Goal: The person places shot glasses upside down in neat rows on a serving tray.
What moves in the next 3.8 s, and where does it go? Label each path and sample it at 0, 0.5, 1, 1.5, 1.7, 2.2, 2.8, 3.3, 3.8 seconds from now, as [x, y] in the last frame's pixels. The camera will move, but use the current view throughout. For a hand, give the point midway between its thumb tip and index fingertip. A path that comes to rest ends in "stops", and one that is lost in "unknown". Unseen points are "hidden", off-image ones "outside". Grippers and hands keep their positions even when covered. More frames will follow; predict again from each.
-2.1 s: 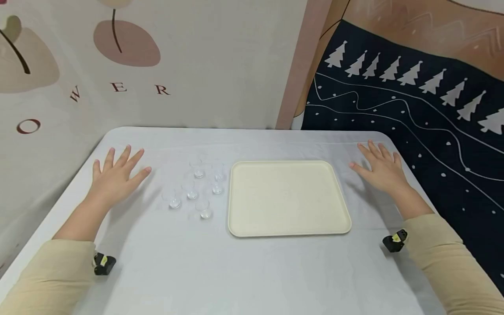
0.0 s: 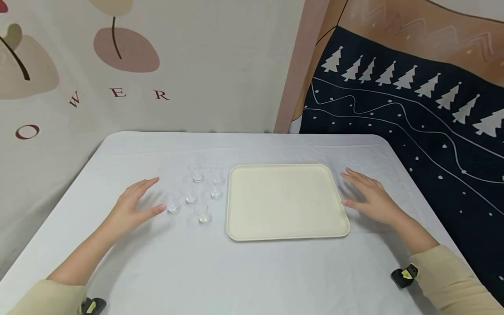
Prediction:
clear shot glass: [171, 204] [171, 204] [170, 203] [170, 203] [169, 203] [165, 201] [162, 196] [170, 191] [192, 181]
left hand: [153, 192] [161, 200] [165, 206] [164, 208] [164, 209] [161, 206] [158, 201] [167, 197] [188, 188]
right hand: [336, 186] [333, 191] [331, 196] stops

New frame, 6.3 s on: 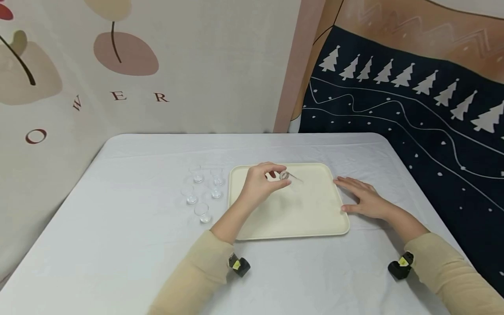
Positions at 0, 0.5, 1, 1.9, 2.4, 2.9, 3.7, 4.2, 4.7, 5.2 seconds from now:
clear shot glass: [291, 179] [303, 181] [314, 182] [326, 187] stops
left hand: [282, 176] [298, 174] [313, 175] [326, 182] [325, 181] [317, 175] [286, 178] [252, 190] [221, 199] [196, 201]

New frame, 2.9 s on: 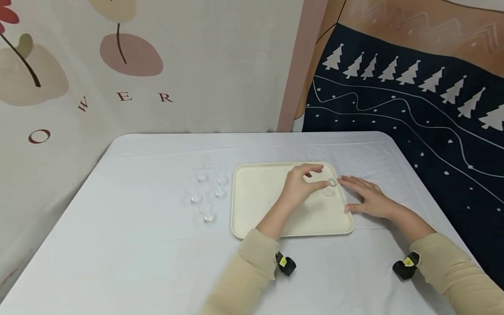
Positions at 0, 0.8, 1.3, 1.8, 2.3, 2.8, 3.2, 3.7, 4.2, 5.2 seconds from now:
clear shot glass: [207, 213] [207, 213] [207, 213] [207, 213] [207, 213] [207, 213] [205, 212] [205, 213] [205, 212] [215, 199]
left hand: [320, 174] [289, 177] [255, 189] [224, 198] [200, 199] [197, 208] [199, 211] [201, 218] [201, 219] [212, 204]

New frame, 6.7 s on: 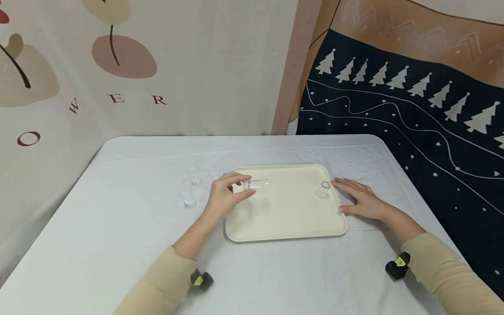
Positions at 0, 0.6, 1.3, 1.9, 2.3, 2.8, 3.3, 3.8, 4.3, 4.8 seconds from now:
clear shot glass: [256, 186] [277, 187] [295, 187] [305, 188] stops
left hand: [245, 185] [272, 181] [293, 180] [304, 183] [303, 185] [301, 181] [296, 177] [288, 178] [268, 182] [240, 191]

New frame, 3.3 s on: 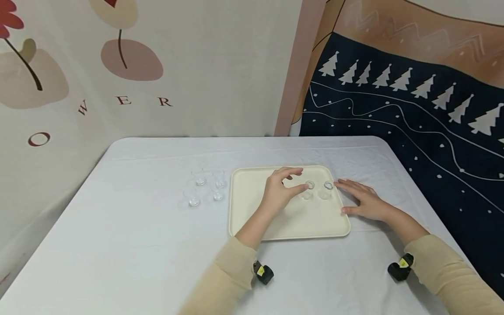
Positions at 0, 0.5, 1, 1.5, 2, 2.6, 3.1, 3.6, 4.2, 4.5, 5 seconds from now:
left hand: [299, 178] [291, 178] [272, 182] [244, 191] [209, 195] [183, 191] [182, 192] [183, 197] [185, 201] stops

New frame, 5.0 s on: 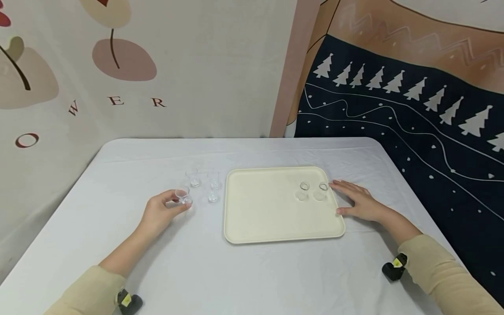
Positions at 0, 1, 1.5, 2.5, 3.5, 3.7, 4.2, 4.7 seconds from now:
clear shot glass: [184, 197] [211, 192] [231, 193] [258, 187] [285, 189] stops
left hand: [181, 201] [204, 195] [220, 191] [255, 181] [284, 183] stops

